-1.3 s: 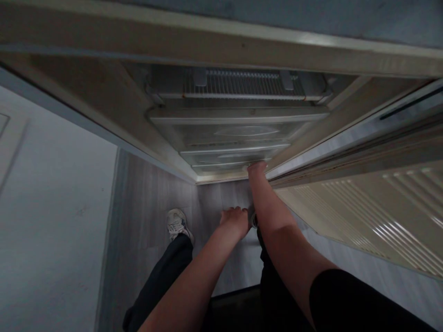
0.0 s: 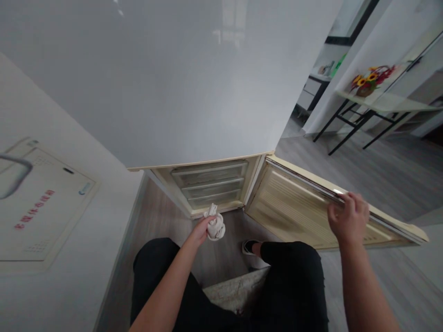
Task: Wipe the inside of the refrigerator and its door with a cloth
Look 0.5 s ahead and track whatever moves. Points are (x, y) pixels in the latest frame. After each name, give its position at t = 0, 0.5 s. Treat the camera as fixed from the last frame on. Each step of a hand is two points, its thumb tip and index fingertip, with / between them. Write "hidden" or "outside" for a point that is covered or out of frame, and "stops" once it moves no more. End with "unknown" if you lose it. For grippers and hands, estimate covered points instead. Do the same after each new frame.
white cloth: (215, 225) (222, 258)
left hand: (217, 215)/(219, 218) (231, 252)/(228, 249)
right hand: (332, 206)/(339, 195) (345, 216)/(351, 200)

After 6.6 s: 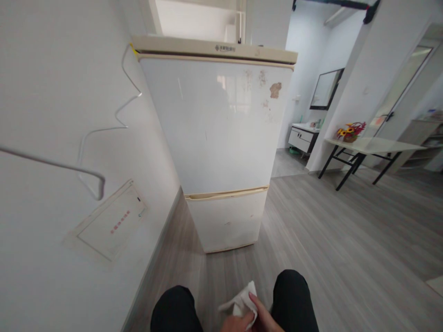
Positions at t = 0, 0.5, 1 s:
white cloth: (242, 302) (270, 261) (283, 266)
left hand: outside/(256, 321) (209, 267)/(212, 265) (190, 281)/(193, 282)

